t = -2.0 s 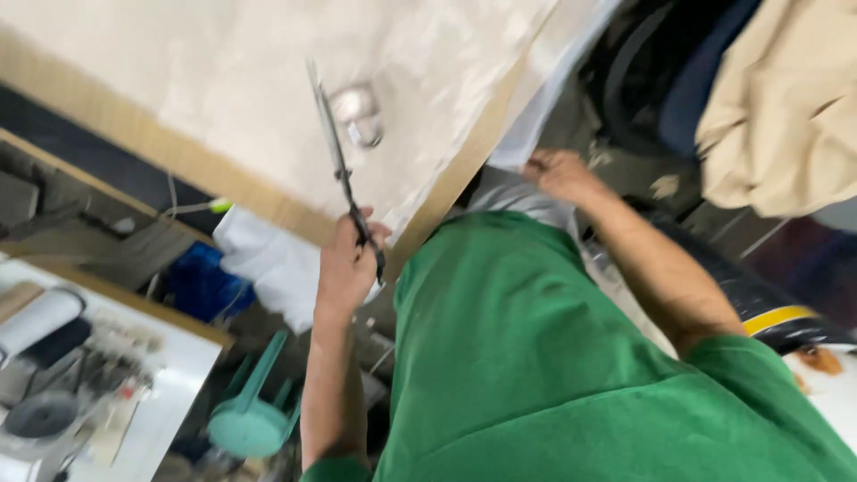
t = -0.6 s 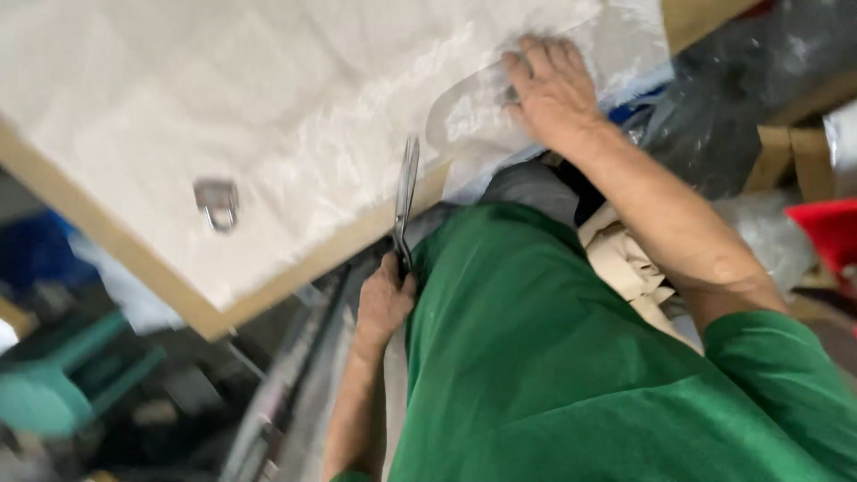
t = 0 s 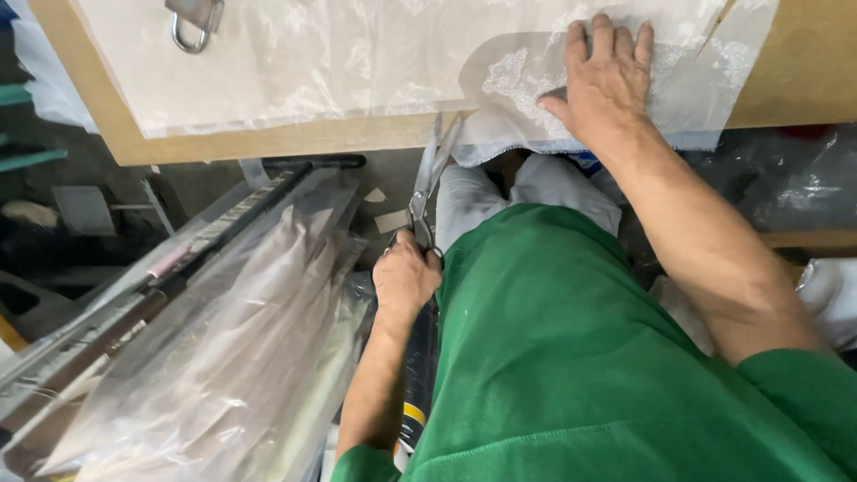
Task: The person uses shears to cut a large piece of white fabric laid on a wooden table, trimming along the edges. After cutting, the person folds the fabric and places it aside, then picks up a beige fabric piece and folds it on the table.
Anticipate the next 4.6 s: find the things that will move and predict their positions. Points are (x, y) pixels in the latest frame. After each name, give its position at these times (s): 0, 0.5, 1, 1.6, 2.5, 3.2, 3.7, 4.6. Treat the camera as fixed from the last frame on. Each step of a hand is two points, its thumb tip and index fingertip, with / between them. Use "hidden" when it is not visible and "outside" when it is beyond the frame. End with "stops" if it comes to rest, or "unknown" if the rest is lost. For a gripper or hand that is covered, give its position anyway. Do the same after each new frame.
large metal shears with black handles: (422, 198) (501, 181) (507, 173) (502, 176) (438, 154) (423, 129) (427, 101) (451, 59)
left hand: (428, 253)/(411, 249) (518, 232)/(526, 219) (530, 223)/(536, 211) (524, 230)/(533, 217) (433, 219)/(418, 220) (396, 195)/(382, 188) (373, 149)/(379, 154) (394, 79)/(394, 89)
right hand: (537, 103)/(578, 18) (543, 104)/(585, 20) (543, 103)/(587, 19) (542, 104)/(584, 20) (537, 108)/(578, 26) (533, 110)/(572, 24) (530, 109)/(571, 28) (571, 107)/(574, 31)

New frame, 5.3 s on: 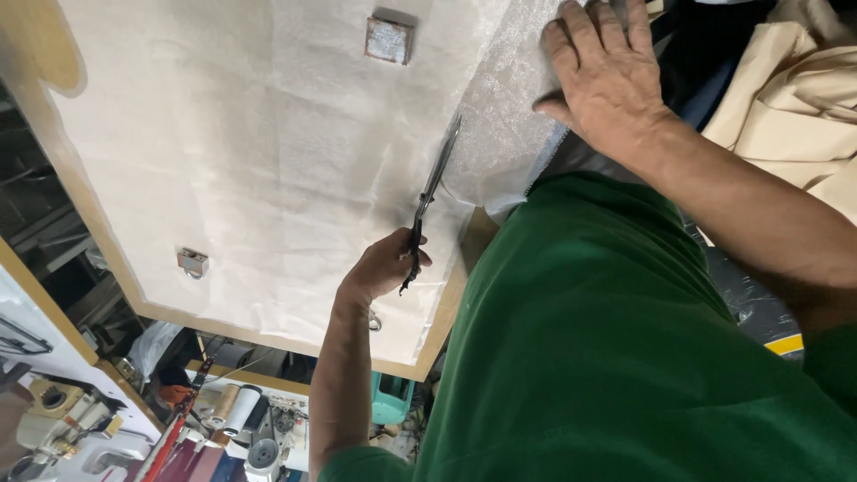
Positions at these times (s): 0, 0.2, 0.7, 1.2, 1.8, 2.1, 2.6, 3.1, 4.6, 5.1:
large metal shears with black handles: (426, 201) (428, 193) (428, 187) (442, 171) (478, 123) (491, 98) (530, 40) (519, 117) (456, 29) hidden
sheer white fabric offcut: (522, 94) (522, 94) (522, 94) (522, 94) (522, 94) (522, 94) (522, 94) (578, 60) (510, 98) hidden
left hand: (418, 256)/(427, 244) (417, 252)/(426, 239) (410, 247)/(419, 236) (414, 239)/(425, 234) (435, 211)/(446, 202) (435, 201)/(451, 192) (459, 171)/(466, 162) (469, 201)/(472, 195) (545, 153)/(535, 112) (517, 225)/(506, 212)
right hand: (538, 114)/(555, 21) (537, 113)/(554, 22) (536, 114)/(554, 21) (536, 111)/(553, 20) (535, 112)/(552, 22) (536, 112)/(552, 23) (536, 114)/(552, 28) (561, 81)/(586, 2) outside unknown

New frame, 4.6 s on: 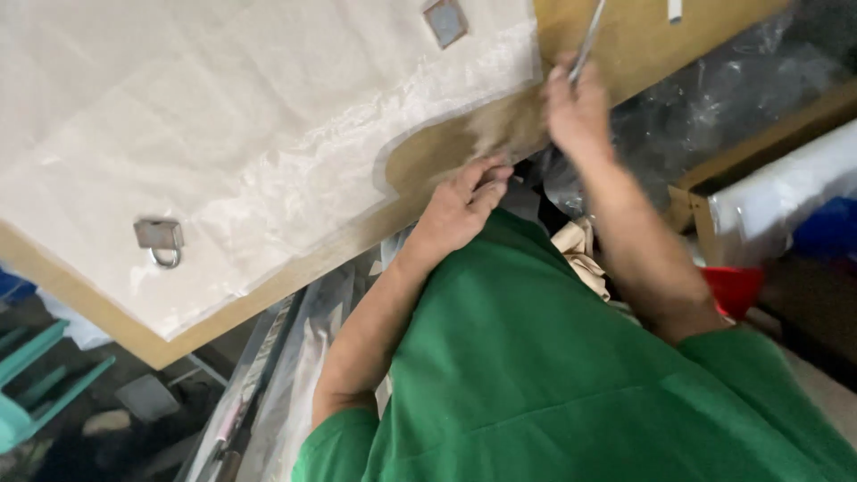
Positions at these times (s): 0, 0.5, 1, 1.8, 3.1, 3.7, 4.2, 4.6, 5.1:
square metal weight: (445, 21) (445, 21) (445, 21) (445, 21) (445, 21) (445, 21) (445, 21) (426, 23) (337, 66)
left hand: (496, 191)/(501, 162) (410, 243)/(403, 231) (307, 293)/(295, 287) (201, 352)/(161, 345) (189, 345)/(156, 342) (185, 350)/(154, 344) (148, 332)/(122, 327) (184, 292)/(156, 282) (166, 299)/(132, 290)

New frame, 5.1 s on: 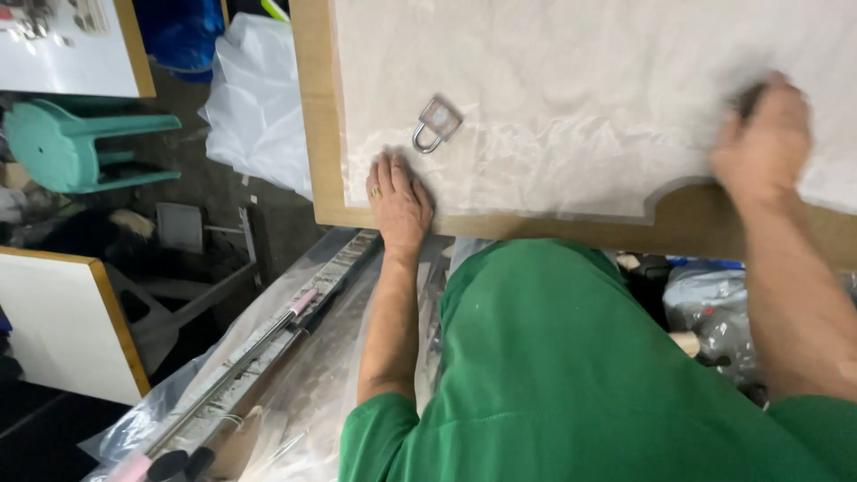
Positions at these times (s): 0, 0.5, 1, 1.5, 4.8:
sheer white fabric layered on beige fabric: (576, 94) (576, 94) (576, 94) (576, 94) outside
left hand: (414, 180)/(396, 154) (413, 183)/(398, 156) (413, 179)/(398, 153) (409, 178)/(396, 154) outside
right hand: (725, 113)/(765, 76) (435, 141)/(418, 121) (441, 120)/(430, 94) outside unknown

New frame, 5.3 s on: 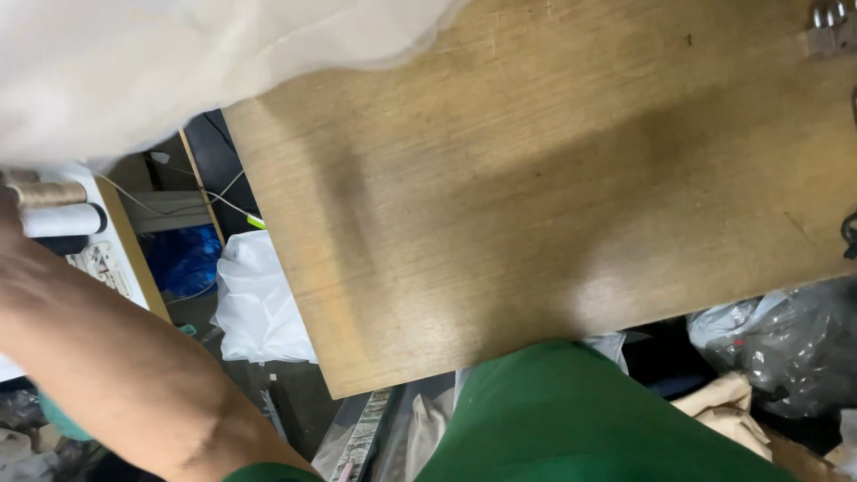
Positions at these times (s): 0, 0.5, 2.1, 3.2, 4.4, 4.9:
sheer white fabric layered on beige fabric: (188, 60) (513, 174) (484, 109) (471, 155) (533, 157) (530, 174)
left hand: (12, 139)/(30, 131) (309, 302)/(312, 274) (275, 160)/(255, 154) (442, 122)/(403, 97) (363, 330)/(357, 301) (369, 316)/(357, 291)

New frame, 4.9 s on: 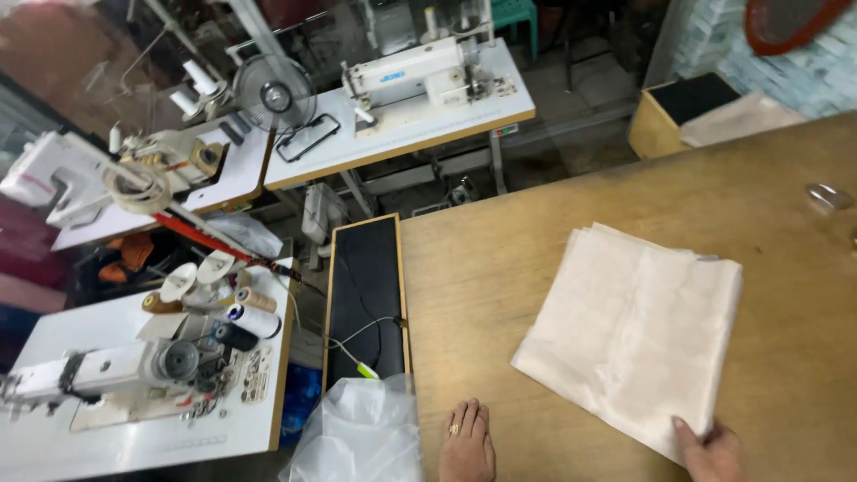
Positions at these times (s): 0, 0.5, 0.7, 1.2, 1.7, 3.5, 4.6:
sheer white fabric layered on beige fabric: (635, 335) (626, 338) (634, 347) (619, 361) (607, 351) hidden (606, 354)
left hand: (492, 437)/(486, 407) (494, 439)/(488, 405) (481, 439)/(485, 406) (464, 431)/(470, 401) (432, 410)/(418, 405) (436, 279)/(445, 265) (437, 255)/(449, 250)
right hand: (677, 419)/(693, 422) (653, 424)/(664, 422) (647, 438)/(653, 441) (623, 452)/(630, 462) (609, 450)/(610, 449) unknown

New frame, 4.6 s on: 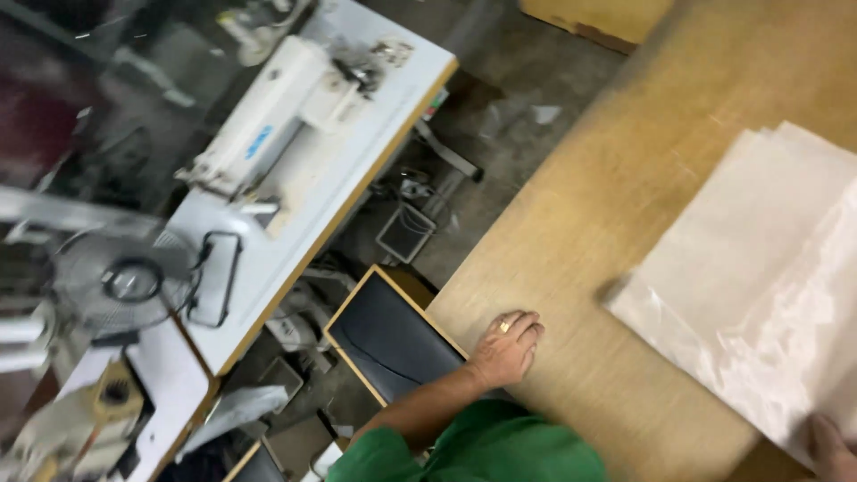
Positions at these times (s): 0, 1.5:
left hand: (533, 347)/(541, 330) (502, 295)/(522, 276)

